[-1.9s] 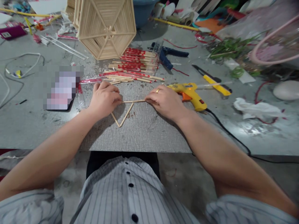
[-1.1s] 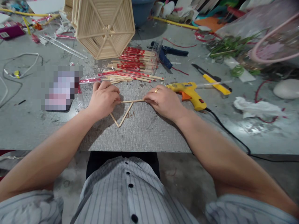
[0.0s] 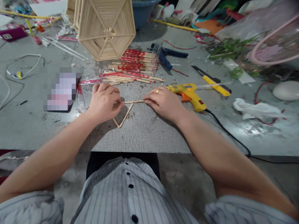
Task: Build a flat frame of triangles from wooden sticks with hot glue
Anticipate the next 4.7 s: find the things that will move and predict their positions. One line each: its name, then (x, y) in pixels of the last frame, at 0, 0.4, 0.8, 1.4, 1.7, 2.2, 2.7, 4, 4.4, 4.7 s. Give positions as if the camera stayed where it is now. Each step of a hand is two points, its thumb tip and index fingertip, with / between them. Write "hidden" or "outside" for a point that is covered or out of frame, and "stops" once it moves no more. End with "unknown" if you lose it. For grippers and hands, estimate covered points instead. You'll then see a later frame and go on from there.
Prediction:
short wooden stick: hidden hidden hidden hidden hidden hidden hidden (126, 92) (136, 105) (136, 114)
left hand: (124, 103)/(118, 106) (128, 112)/(119, 114) (129, 112)/(121, 115) (127, 111)/(123, 116) (127, 111)/(123, 116) (128, 108)/(120, 113) (98, 87)/(97, 86) (113, 96)/(109, 99) (121, 104)/(119, 107) (124, 104)/(119, 107)
right hand: (144, 101)/(143, 102) (144, 100)/(143, 102) (144, 100)/(142, 104) (144, 100)/(143, 104) (144, 100)/(142, 104) (144, 100)/(142, 102) (149, 97)/(147, 98) (151, 94)/(145, 94) (150, 104)/(141, 103) (146, 120)/(138, 120)

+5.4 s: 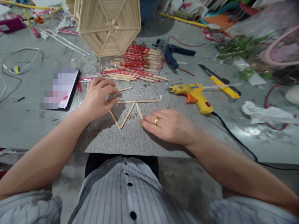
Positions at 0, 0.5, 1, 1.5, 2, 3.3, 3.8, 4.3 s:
short wooden stick: (141, 116) (139, 117) (139, 118) (130, 128) (129, 132) (134, 129) stops
left hand: (118, 98)/(117, 96) (119, 101)/(118, 100) (120, 102)/(118, 99) (120, 102)/(119, 99) (120, 101)/(119, 98) (115, 92)/(112, 90) (106, 84)/(105, 85) (106, 85)/(106, 87)
right hand: (146, 122)/(143, 124) (145, 124)/(145, 128) (144, 124)/(142, 127) (130, 130)/(134, 130) (132, 132)/(135, 133) (140, 126)/(140, 123) (138, 126)/(141, 127) (138, 125)/(141, 126)

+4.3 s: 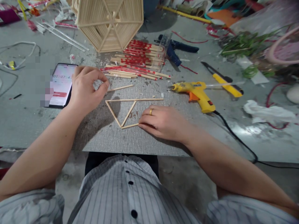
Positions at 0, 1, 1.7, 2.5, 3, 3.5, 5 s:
short wooden stick: (135, 125) (134, 125) (136, 123) (136, 123) (136, 123) (141, 121) (144, 125)
short wooden stick: (121, 88) (121, 88) (121, 88) (122, 81) (147, 108) (148, 109) (146, 112)
left hand: (107, 82)/(106, 84) (107, 82)/(106, 85) (107, 84)/(107, 85) (110, 87)/(109, 88) (112, 87)/(110, 89) (136, 118)/(130, 117) (138, 123)/(132, 125)
right hand: (139, 124)/(142, 125) (138, 123)/(140, 125) (167, 91)/(164, 95) (133, 84)/(131, 87) (155, 113)/(157, 117) (152, 113)/(156, 116) (146, 114)/(148, 116)

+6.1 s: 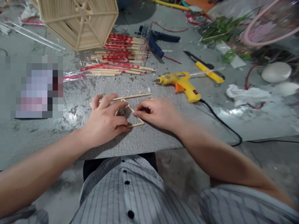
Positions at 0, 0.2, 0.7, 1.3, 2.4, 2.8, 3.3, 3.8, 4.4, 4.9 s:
yellow hot glue gun: (183, 82) (183, 82) (183, 82) (183, 82) (183, 82) (183, 82) (181, 83) (194, 67) (189, 73) (191, 58)
short wooden stick: (134, 126) (134, 126) (125, 129) (126, 128) (136, 109) (121, 87) (120, 81) stops
left hand: (130, 125)/(123, 126) (129, 123)/(121, 121) (110, 102)/(104, 98) (101, 93)/(98, 93) (99, 95)/(98, 94) (97, 94)/(96, 94) (97, 94)/(96, 88) (94, 91)/(93, 86) (101, 99)/(103, 99) (109, 84)/(110, 84)
right hand: (133, 113)/(136, 114) (133, 113)/(135, 115) (134, 127)/(135, 126) (134, 126)/(137, 127) (138, 108)/(142, 110) (130, 84)/(131, 87) (181, 89)/(189, 86) (191, 79)/(191, 78) (174, 95)/(175, 84) (175, 83)/(178, 71)

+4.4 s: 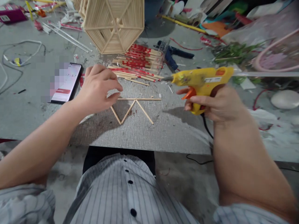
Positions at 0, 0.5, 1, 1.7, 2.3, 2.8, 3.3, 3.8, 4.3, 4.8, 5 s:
yellow hot glue gun: (202, 82) (205, 70) (216, 67) (180, 105) (156, 130) (156, 129) (155, 130) (157, 128) stops
short wooden stick: (138, 82) (138, 82) (140, 84) (114, 80) (119, 85) (120, 91) (121, 93) stops
left hand: (120, 94)/(120, 95) (126, 84)/(126, 84) (129, 84)/(132, 85) (115, 84)/(112, 88) (121, 90)/(117, 93) (121, 95)/(118, 100) (122, 98)/(117, 101) stops
right hand: (185, 100)/(188, 91) (187, 90)/(192, 80) (193, 87)/(198, 77) unknown

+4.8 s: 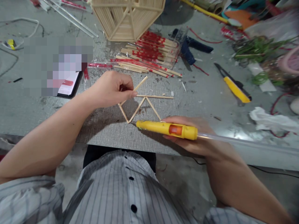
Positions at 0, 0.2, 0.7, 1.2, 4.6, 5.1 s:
yellow hot glue gun: (171, 129) (170, 129) (171, 131) (172, 130) hidden (206, 98)
short wooden stick: (135, 90) (134, 89) (134, 88) (134, 88) (148, 126) (146, 126)
left hand: (133, 94)/(128, 96) (133, 93)/(128, 96) (132, 93)/(128, 96) (132, 93)/(128, 96) (166, 159)/(157, 129) (166, 155)/(155, 128)

